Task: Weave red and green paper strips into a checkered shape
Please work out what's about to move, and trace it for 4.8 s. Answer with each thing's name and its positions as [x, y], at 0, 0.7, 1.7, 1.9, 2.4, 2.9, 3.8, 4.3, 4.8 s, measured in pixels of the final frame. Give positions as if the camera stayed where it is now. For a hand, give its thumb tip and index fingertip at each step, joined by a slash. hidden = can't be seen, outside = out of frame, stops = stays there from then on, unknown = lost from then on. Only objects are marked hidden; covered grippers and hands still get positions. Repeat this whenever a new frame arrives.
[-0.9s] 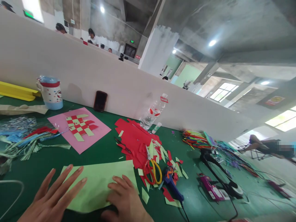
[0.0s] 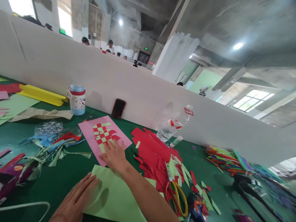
left hand: [77, 202]/[97, 182] [100, 178]/[104, 158] [101, 156]/[103, 149] [100, 154]/[103, 148] [100, 155]/[103, 148] [100, 154]/[102, 148] stops
right hand: [99, 154]/[102, 144] [104, 140]/[104, 133] [109, 134]/[109, 128] [104, 134]/[104, 128] [105, 130]/[106, 127] [102, 127]/[104, 123] unknown

